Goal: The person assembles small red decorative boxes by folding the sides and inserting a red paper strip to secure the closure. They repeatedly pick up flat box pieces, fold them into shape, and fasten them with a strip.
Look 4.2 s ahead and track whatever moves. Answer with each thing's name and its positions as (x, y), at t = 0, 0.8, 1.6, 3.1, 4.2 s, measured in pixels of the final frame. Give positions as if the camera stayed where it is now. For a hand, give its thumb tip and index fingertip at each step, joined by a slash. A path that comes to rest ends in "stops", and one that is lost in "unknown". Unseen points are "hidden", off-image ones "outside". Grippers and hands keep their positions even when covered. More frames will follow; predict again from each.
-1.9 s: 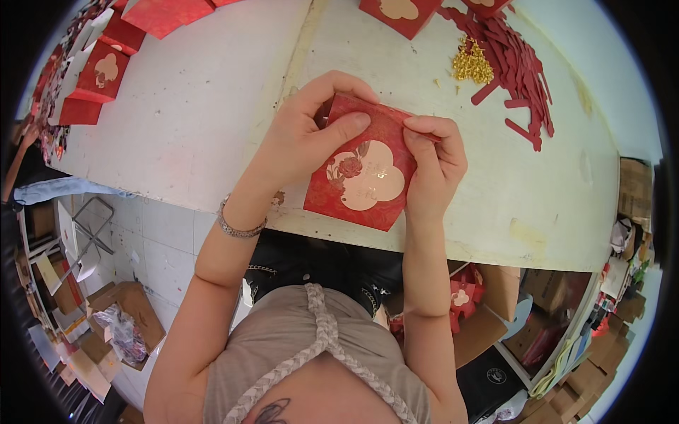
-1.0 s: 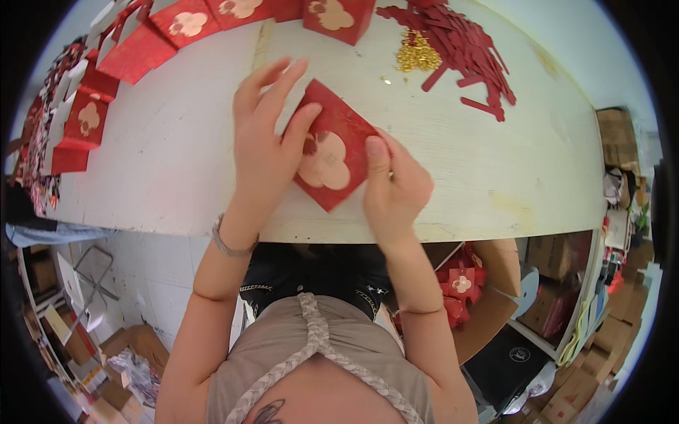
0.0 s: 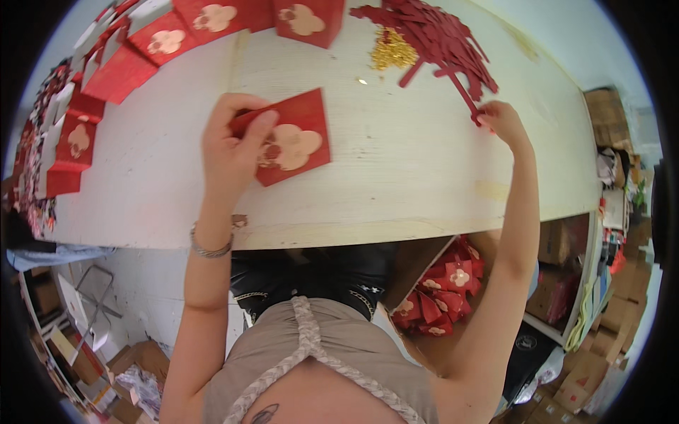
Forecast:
red gift box with floral emblem: (289, 138) (294, 143) (312, 124) (273, 163) (269, 173)
dark red paper strip: (465, 96) (253, 96) (269, 149) (258, 118) (257, 145)
small gold fastener: (362, 81) hidden hidden (272, 142) (273, 146)
left hand: (269, 112)/(262, 105) (265, 118)/(264, 111) (265, 124)/(267, 118) (241, 121)/(242, 122) (246, 171)/(255, 148)
right hand: (479, 117)/(478, 113) (356, 77)/(366, 72) (291, 143)/(291, 127) (282, 165)/(292, 142) (284, 166)/(287, 138)

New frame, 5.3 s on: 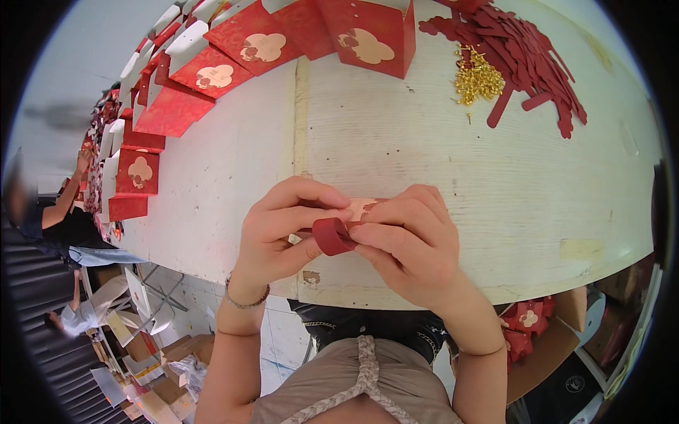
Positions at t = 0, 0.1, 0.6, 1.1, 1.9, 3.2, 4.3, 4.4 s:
red gift box with floral emblem: (363, 212) (366, 213) (363, 230) (389, 215) (521, 367) hidden hidden hidden
red gift box with floral emblem: (135, 173) (135, 173) (135, 173) (135, 173) (134, 180) (353, 228) (367, 231) (366, 233)
dark red paper strip: (332, 236) (333, 237) (348, 215) (385, 207) hidden hidden hidden hidden
left hand: (341, 238)/(346, 220) (341, 238)/(341, 221) (342, 232)/(340, 224) (360, 227)/(357, 216) (137, 179)/(125, 181) (314, 233)/(302, 200) (315, 235)/(320, 221) (314, 236)/(321, 224)
right hand: (358, 244)/(366, 232) (355, 248)/(365, 233) (358, 242)/(373, 230) (364, 221)/(369, 209) (545, 336)/(557, 300) (374, 243)/(398, 211) (393, 238)/(406, 217) (396, 234)/(407, 216)

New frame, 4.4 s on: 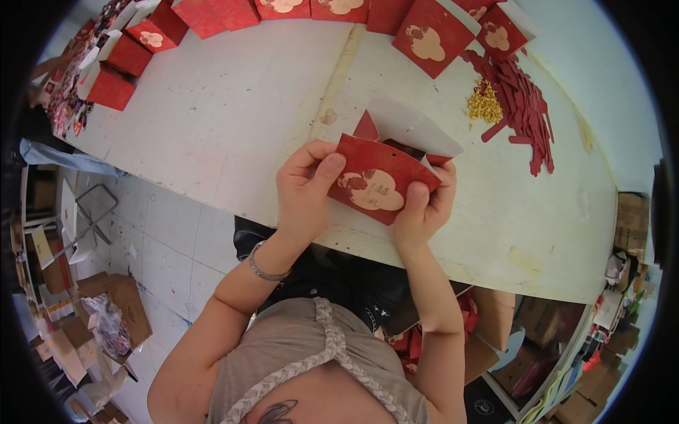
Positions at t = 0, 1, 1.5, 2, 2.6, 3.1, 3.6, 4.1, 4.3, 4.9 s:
red gift box with floral emblem: (382, 173) (376, 181) (371, 196) (369, 204) (364, 190) (396, 132) (381, 129) (394, 134) (408, 152) (396, 155)
dark red paper strip: (521, 140) (521, 140) (521, 140) (521, 140) (521, 140) (521, 140) (509, 140) (557, 132) (473, 101) (385, 97)
left hand: (339, 158)/(346, 151) (361, 131)/(362, 119) (374, 145)/(379, 126) (370, 151)/(376, 158) (360, 142)/(362, 136) (384, 133)/(385, 116) (379, 98)/(376, 93) (392, 104)/(394, 99) (407, 117)/(417, 118) (389, 121)/(391, 119)
right hand: (410, 180)/(419, 171) (416, 158)/(425, 149) (409, 164)/(411, 148) (412, 174)/(406, 176) (402, 171)/(398, 156) (384, 189)/(378, 161) (516, 148)/(514, 141) (543, 137)/(539, 132) (477, 106)/(474, 96) (472, 120)/(474, 120)

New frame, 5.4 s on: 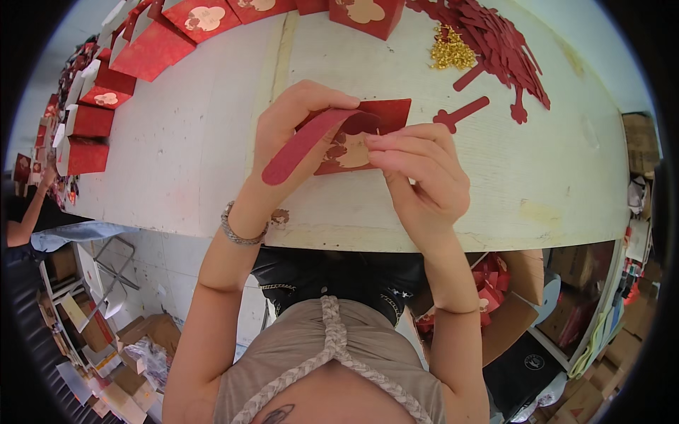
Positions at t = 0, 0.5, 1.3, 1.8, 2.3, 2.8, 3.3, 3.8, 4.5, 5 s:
red gift box with floral emblem: (359, 136) (374, 127) (381, 123) (355, 142) (386, 136) (314, 131) (355, 116) (349, 117) (347, 129) (352, 157)
dark red paper strip: (306, 140) (321, 169) (355, 183) (386, 72) (347, 140) (347, 103) (331, 127) (330, 137) (335, 153) (353, 132)
small gold fastener: (378, 132) hidden hidden hidden hidden (332, 147) hidden hidden hidden hidden
left hand: (339, 117)/(348, 102) (346, 131)/(350, 116) (347, 142)/(347, 129) (350, 125)/(355, 97) (322, 129)/(336, 130) (315, 80)/(331, 69) (320, 114)/(315, 111) (318, 135)/(316, 125) (326, 159)/(330, 142) (334, 151)/(336, 134)
right hand: (384, 153)/(378, 146) (365, 155)/(362, 146) (364, 153)/(370, 144) (357, 141)/(374, 129) (351, 141)/(370, 131) (333, 158)/(362, 146) (345, 158)/(361, 141) (351, 160)/(364, 139) (350, 164)/(361, 146) (351, 152)/(373, 140)

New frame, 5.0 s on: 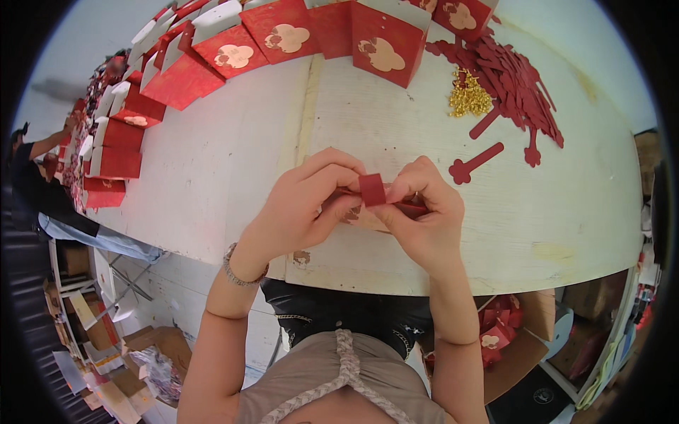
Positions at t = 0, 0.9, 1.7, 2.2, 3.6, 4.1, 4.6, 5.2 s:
red gift box with floral emblem: (371, 210) (398, 239) hidden hidden hidden hidden hidden hidden
red gift box with floral emblem: (117, 163) (117, 163) (165, 164) (304, 193) (369, 217) (367, 231) (356, 248) (355, 246)
red gift box with floral emblem: (105, 193) (105, 193) (137, 194) (266, 106) stops
dark red paper strip: (372, 190) (452, 220) hidden hidden hidden hidden hidden hidden
left hand: (355, 203)/(358, 189) (309, 189)/(286, 156) (144, 192)/(134, 187) (225, 220)/(196, 187) (334, 175)/(340, 171) (349, 185)/(349, 167) (340, 200)/(347, 207) (332, 193)/(331, 156)
right hand: (370, 205)/(390, 196) (442, 227)/(442, 221) (401, 254)/(387, 205) (328, 219)/(342, 170) (391, 193)/(406, 190) (388, 192)/(387, 166) (386, 203)/(379, 202) (393, 212)/(388, 197)

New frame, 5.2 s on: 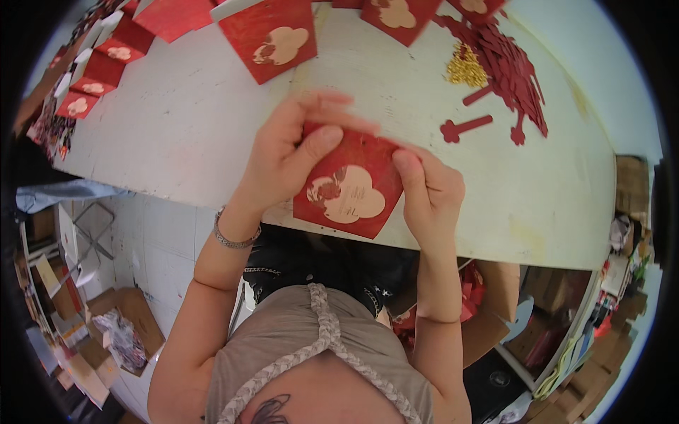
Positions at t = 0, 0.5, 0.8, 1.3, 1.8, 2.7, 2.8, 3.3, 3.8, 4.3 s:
red gift box with floral emblem: (348, 183) (360, 122) (375, 116) (370, 141) (390, 128) (401, 116) (402, 116) (409, 115) (408, 115) (404, 107)
dark red paper strip: (467, 126) (467, 126) (459, 143) (427, 109) (374, 63) (397, 165) (401, 171) (412, 178) (399, 174) (405, 167)
left hand: (336, 120)/(342, 83) (352, 105)/(346, 74) (366, 85)/(356, 71) (370, 109)/(372, 99) (372, 104)/(366, 99) (380, 114)/(388, 100) (380, 117)/(387, 102) (384, 140)/(385, 123) (373, 140)/(384, 126) (378, 127)/(385, 109)
right hand: (395, 151)/(390, 137) (429, 148)/(420, 126) (461, 138)/(458, 129) (402, 89)/(401, 75) (451, 83)/(452, 81) (390, 142)/(404, 128) (390, 142)/(405, 126) (385, 151)/(399, 137) (384, 150)/(398, 135) (383, 135)/(398, 121)

